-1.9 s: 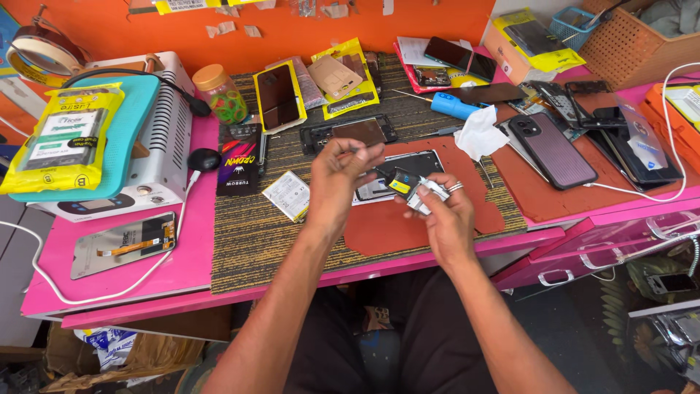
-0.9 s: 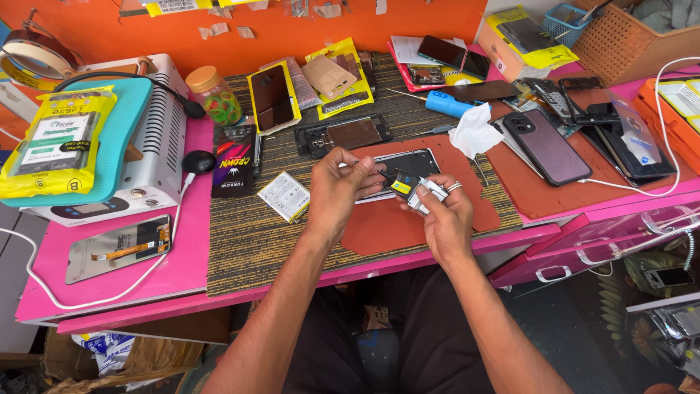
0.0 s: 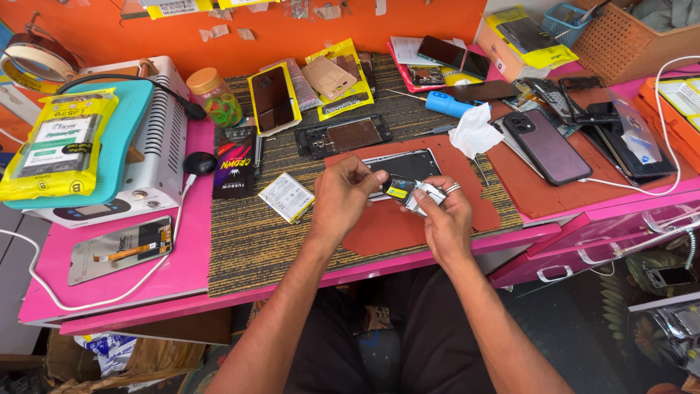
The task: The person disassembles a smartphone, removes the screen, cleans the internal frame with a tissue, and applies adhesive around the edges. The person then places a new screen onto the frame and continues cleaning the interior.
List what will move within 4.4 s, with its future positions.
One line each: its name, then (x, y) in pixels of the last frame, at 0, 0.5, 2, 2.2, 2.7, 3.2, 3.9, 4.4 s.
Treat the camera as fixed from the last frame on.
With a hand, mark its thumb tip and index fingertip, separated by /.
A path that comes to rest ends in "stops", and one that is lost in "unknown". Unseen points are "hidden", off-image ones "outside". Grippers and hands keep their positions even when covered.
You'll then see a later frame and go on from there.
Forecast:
crumpled glue tube with yellow label: (413, 193) (411, 195) (492, 146) stops
metal tweezers: (480, 173) (480, 173) (492, 153) (486, 157) (507, 163) (541, 166) (535, 193) (521, 197)
white tissue: (475, 132) (475, 132) (475, 132) (475, 132) (475, 132) (458, 174) (410, 189) (414, 194)
left hand: (381, 177)/(372, 183) (376, 173)/(370, 175) (359, 207)/(327, 136) (358, 206)/(328, 136) (362, 211)/(334, 137) (386, 193)/(364, 154) (407, 182)/(413, 182) (417, 187)/(419, 191)
right hand: (420, 191)/(422, 182) (416, 193)/(419, 186) (524, 141)/(530, 134) (483, 154)/(494, 146) (486, 167)/(488, 155) (510, 160)/(512, 153) (512, 189)/(511, 177) (498, 193)/(498, 184)

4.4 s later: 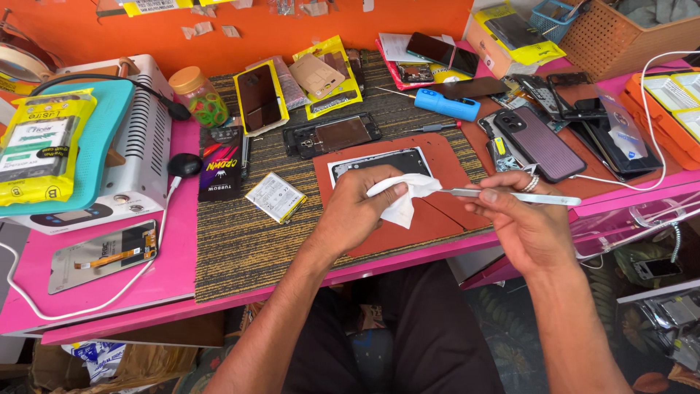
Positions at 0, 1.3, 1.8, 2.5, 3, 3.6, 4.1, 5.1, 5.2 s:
metal tweezers: (512, 196) (515, 201) (508, 215) (501, 212) (486, 226) (468, 164) (456, 152) (440, 155) (455, 149)
white tissue: (405, 195) (402, 191) (391, 187) (420, 199) (427, 182) (433, 161) (422, 157) (419, 156) (421, 149)
black and silver phone frame: (380, 167) (380, 167) (380, 167) (380, 167) (380, 167) (379, 172) (380, 181) stops
left hand: (407, 187)/(410, 190) (389, 192)/(401, 178) (388, 191)/(397, 173) (413, 196)/(418, 177) (438, 236)/(441, 207) (357, 211)/(324, 137) (367, 225)/(331, 162) (365, 224)/(338, 180) (365, 222)/(337, 180)
right hand: (489, 192)/(489, 183) (492, 189)/(496, 181) (473, 201)/(474, 194) (486, 204)/(486, 194) (447, 199)/(444, 190) (445, 158)/(447, 152) (431, 150)/(431, 149) (422, 154)/(425, 151) (434, 145)/(433, 143)

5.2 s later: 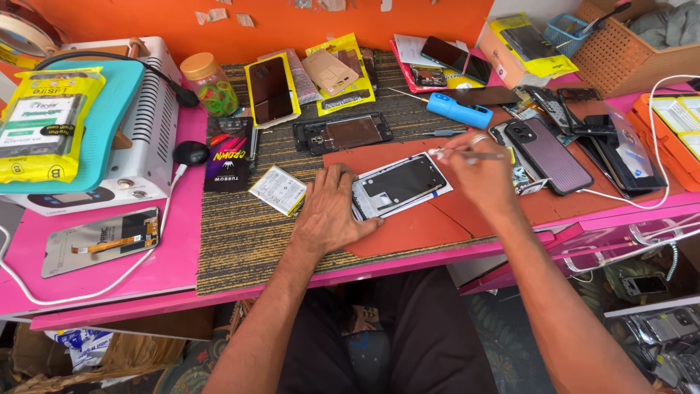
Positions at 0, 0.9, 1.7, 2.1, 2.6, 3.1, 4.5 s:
metal tweezers: (472, 154) (524, 163) (481, 178) (463, 188) (487, 186) (472, 192) (473, 210)
white tissue: (436, 152) (479, 159) (438, 177) (420, 190) (344, 175) (363, 180) (367, 165)
left hand: (376, 223)/(349, 178) (372, 222)/(347, 164) (359, 207)/(319, 138) (391, 200)/(385, 178) (347, 176)/(351, 177) (364, 181)/(370, 181) (370, 172)/(358, 123)
right hand: (450, 148)/(449, 147) (494, 152)/(498, 150) (451, 170)/(454, 166) (444, 178)/(436, 174) (472, 183)/(465, 173) (448, 191)/(441, 183) (447, 205)/(444, 199)

